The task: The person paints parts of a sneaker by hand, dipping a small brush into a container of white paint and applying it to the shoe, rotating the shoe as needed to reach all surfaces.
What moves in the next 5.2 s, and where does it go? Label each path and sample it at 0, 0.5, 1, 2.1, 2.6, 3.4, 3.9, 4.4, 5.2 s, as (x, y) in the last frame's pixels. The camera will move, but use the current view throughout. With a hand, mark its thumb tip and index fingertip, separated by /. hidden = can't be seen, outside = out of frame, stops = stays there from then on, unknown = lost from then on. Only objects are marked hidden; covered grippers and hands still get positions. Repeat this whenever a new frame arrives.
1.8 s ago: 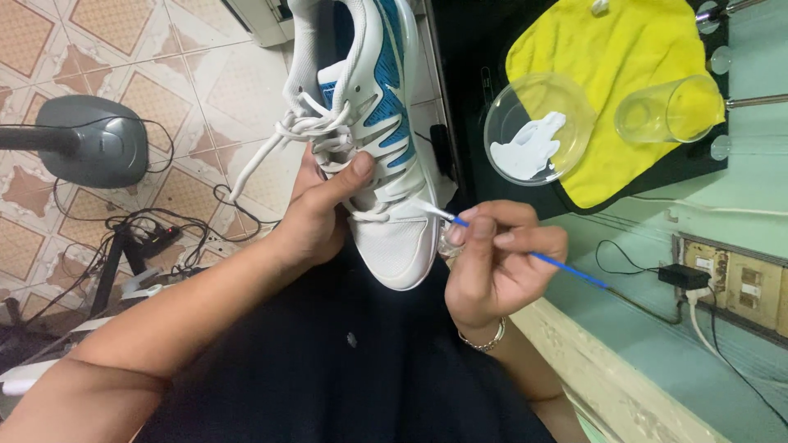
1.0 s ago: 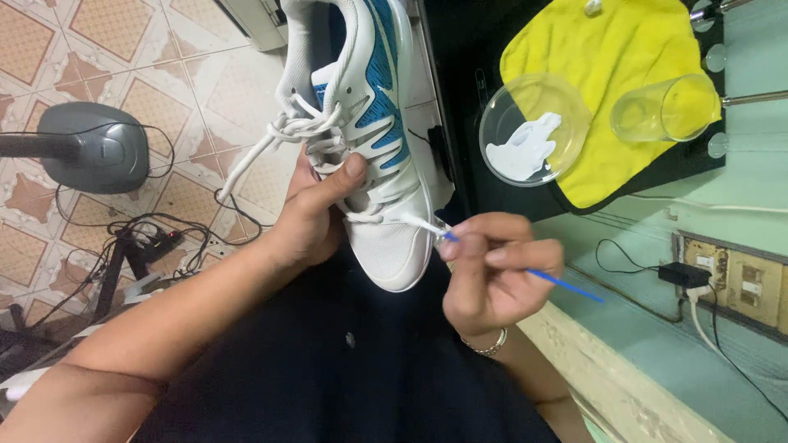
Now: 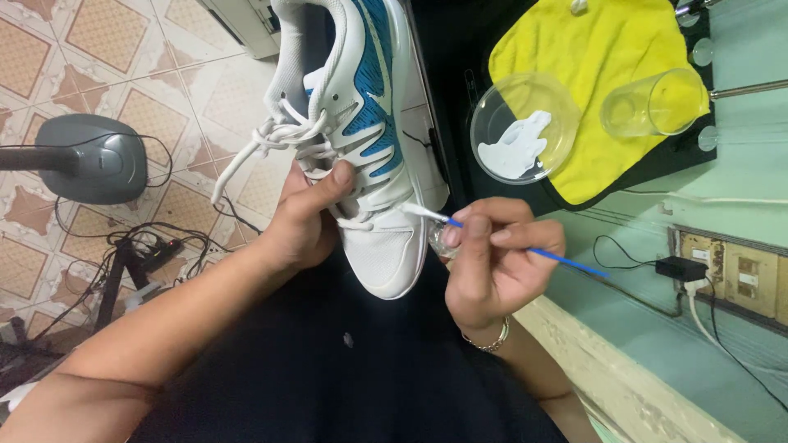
white and blue sneaker: (361, 140) (356, 139) (345, 130) (338, 130) (335, 132) (330, 134) (321, 127) (310, 126) (312, 132)
small blue-handled paintbrush: (505, 241) (503, 244) (495, 259) (485, 279) (510, 248) (502, 255) (497, 268) (488, 253) (497, 241)
left hand: (344, 168)/(360, 127) (334, 165)/(364, 135) (315, 139)/(370, 141) (304, 138)/(362, 138) (317, 154)/(342, 119) (318, 153)/(343, 119) (308, 136)/(331, 121) (310, 135)/(306, 112) (314, 140)/(308, 110)
right hand: (471, 220)/(505, 233) (469, 222)/(505, 236) (464, 239)/(501, 249) (448, 253)/(492, 269) (476, 221)/(510, 235) (461, 231)/(503, 242) (452, 242)/(494, 248) (438, 233)/(479, 238) (455, 215)/(490, 232)

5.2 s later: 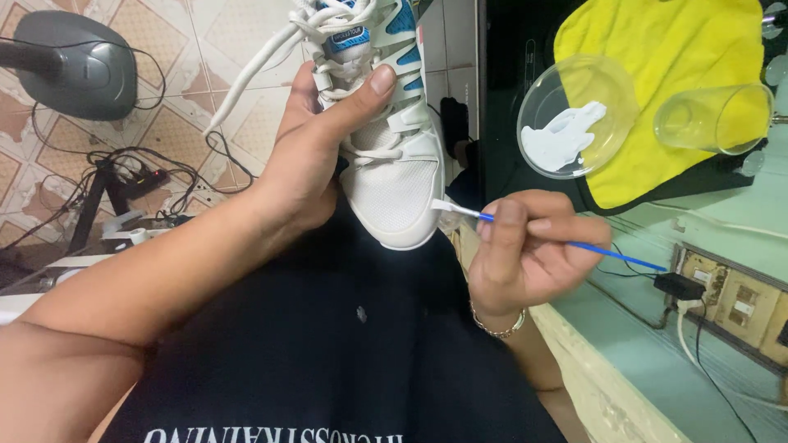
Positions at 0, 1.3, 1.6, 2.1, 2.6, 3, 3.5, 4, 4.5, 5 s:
white and blue sneaker: (373, 74) (375, 81) (374, 79) (371, 75) (378, 75) (384, 83) (349, 72) (317, 43) (360, 119) (348, 121)
small blue-handled paintbrush: (549, 236) (553, 230) (552, 242) (544, 249) (541, 265) (548, 247) (627, 244) (655, 202) (607, 160) (613, 153)
left hand: (381, 82)/(369, 48) (381, 89)/(370, 60) (374, 82)/(374, 63) (366, 76)/(378, 68) (371, 77)/(391, 73) (368, 75)/(400, 78) (284, 66)/(357, 66) (238, 43)/(304, 17) (292, 133)/(339, 110) (286, 111)/(354, 105)
right hand: (508, 200)/(542, 225) (518, 193)/(547, 216) (516, 204)/(548, 228) (496, 224)/(537, 243) (500, 240)/(545, 250) (493, 221)/(536, 237) (627, 219)/(629, 237) (650, 176)/(663, 188) (587, 131)/(604, 138) (596, 129)/(613, 136)

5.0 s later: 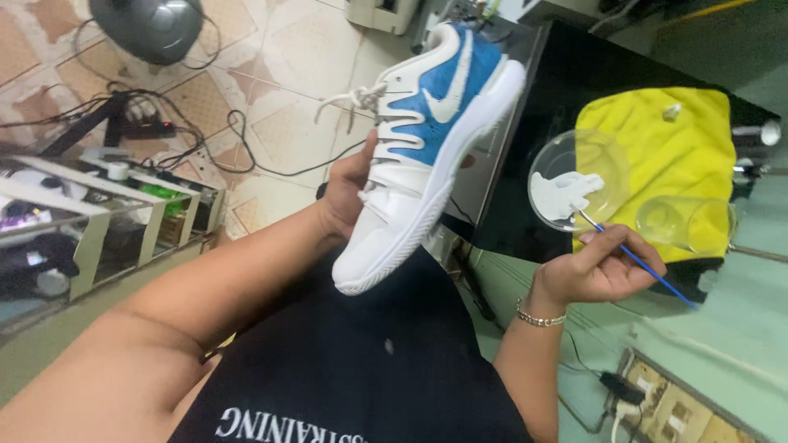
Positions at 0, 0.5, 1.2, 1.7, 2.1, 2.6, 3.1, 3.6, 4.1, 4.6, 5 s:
white and blue sneaker: (425, 155) (397, 177) (420, 189) (414, 195) (405, 196) stops
small blue-handled paintbrush: (633, 255) (667, 273) (660, 273) (516, 248) (504, 247) (499, 246) stops
left hand: (377, 129)/(433, 144) (362, 149)/(413, 169) (381, 195)/(385, 162) (386, 167)/(422, 191) (377, 167)/(415, 187) stops
right hand: (623, 230)/(636, 240) (648, 246)/(665, 256) (647, 247)/(660, 259) (482, 215)/(516, 234) (462, 218)/(500, 230) (455, 219)/(496, 231) (454, 221)/(492, 230) (456, 226)/(495, 233) stops

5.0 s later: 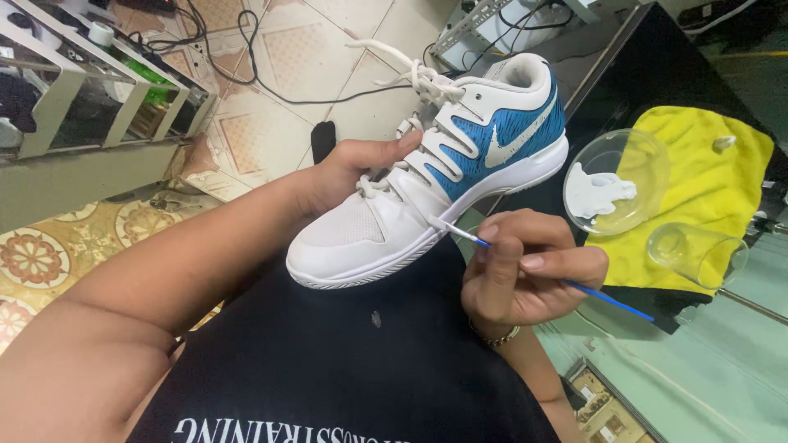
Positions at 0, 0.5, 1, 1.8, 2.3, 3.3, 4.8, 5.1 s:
small blue-handled paintbrush: (542, 269) (549, 270) (547, 285) (553, 286) (554, 285) (540, 268) (528, 271) (526, 270)
left hand: (411, 133)/(445, 167) (414, 134)/(444, 171) (414, 136)/(446, 172) (416, 137)/(443, 174) (413, 137)/(442, 168) (417, 136)/(444, 167) (423, 144)/(438, 183) (422, 146)/(441, 180)
right hand: (500, 234)/(540, 253) (510, 227)/(550, 255) (511, 244)/(551, 266) (526, 241)/(562, 272) (519, 237)/(554, 266) (490, 229)/(534, 244) (483, 233)/(525, 253) (474, 235)/(520, 251)

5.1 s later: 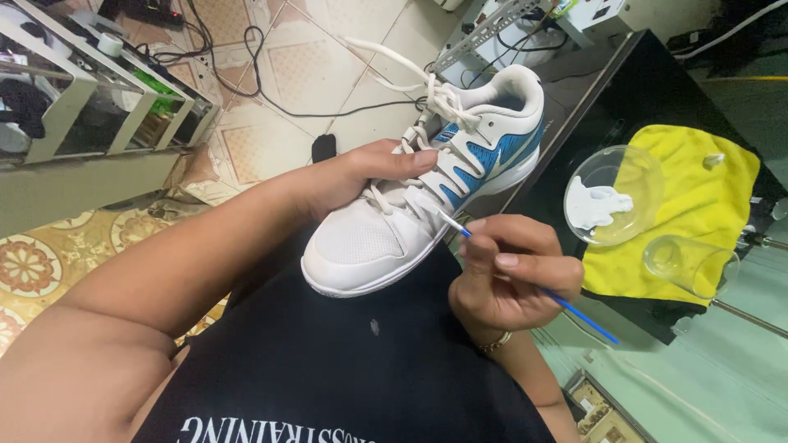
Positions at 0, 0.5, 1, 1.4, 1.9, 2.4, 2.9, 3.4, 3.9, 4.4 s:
white and blue sneaker: (432, 181) (432, 181) (432, 180) (431, 180) (429, 177) (426, 155) stops
small blue-handled paintbrush: (527, 276) (523, 277) (527, 278) (537, 278) (539, 273) (534, 293) (512, 294) stops
left hand: (427, 154)/(444, 188) (430, 154)/(444, 191) (427, 153)/(441, 190) (428, 151)/(445, 192) (424, 145)/(442, 185) (418, 124)/(439, 167) (408, 118)/(437, 153) (411, 117)/(440, 154) (414, 121)/(441, 157) (417, 120)/(439, 161)
right hand: (477, 241)/(521, 257) (478, 243)/(522, 261) (487, 241)/(528, 264) (491, 230)/(529, 256) (497, 232)/(535, 254) (500, 256)/(538, 278) (476, 261)/(514, 274) (477, 248)/(511, 266) (482, 245)/(515, 266) (476, 253)/(512, 275)

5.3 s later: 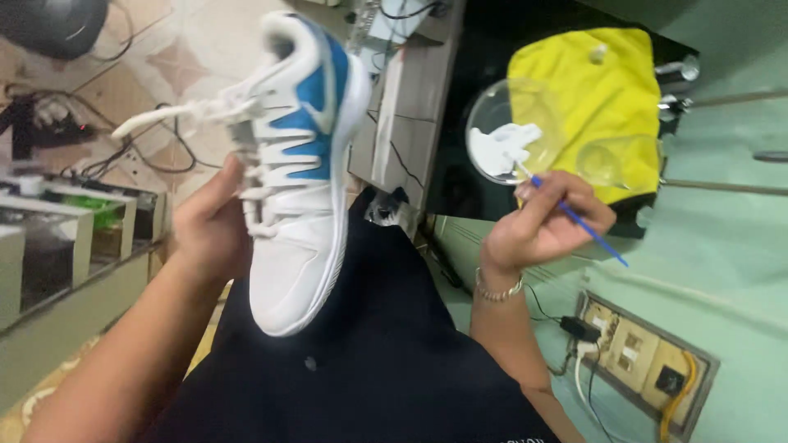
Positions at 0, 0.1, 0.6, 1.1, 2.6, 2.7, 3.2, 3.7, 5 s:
white and blue sneaker: (299, 170) (300, 166) (301, 146) (302, 139) (280, 128) (277, 128) (271, 130) (264, 133) (265, 135)
small blue-handled paintbrush: (570, 212) (576, 200) (555, 197) (569, 218) (475, 278) (466, 287) (463, 286) (452, 289) (465, 266)
left hand: (227, 150)/(290, 144) (238, 159)/(292, 148) (255, 147)/(332, 125) (273, 124)/(314, 120) (244, 117)/(260, 76) (240, 120)/(260, 84) (235, 126)/(231, 88) (232, 132)/(216, 86) (229, 137)/(222, 79)
right hand: (556, 178)/(572, 196) (570, 171)/(582, 189) (523, 162)/(540, 179) (550, 183)/(564, 204) (430, 243)/(468, 259) (426, 250)/(467, 265) (413, 250)/(455, 264) (403, 252)/(449, 264) (418, 241)/(459, 254)

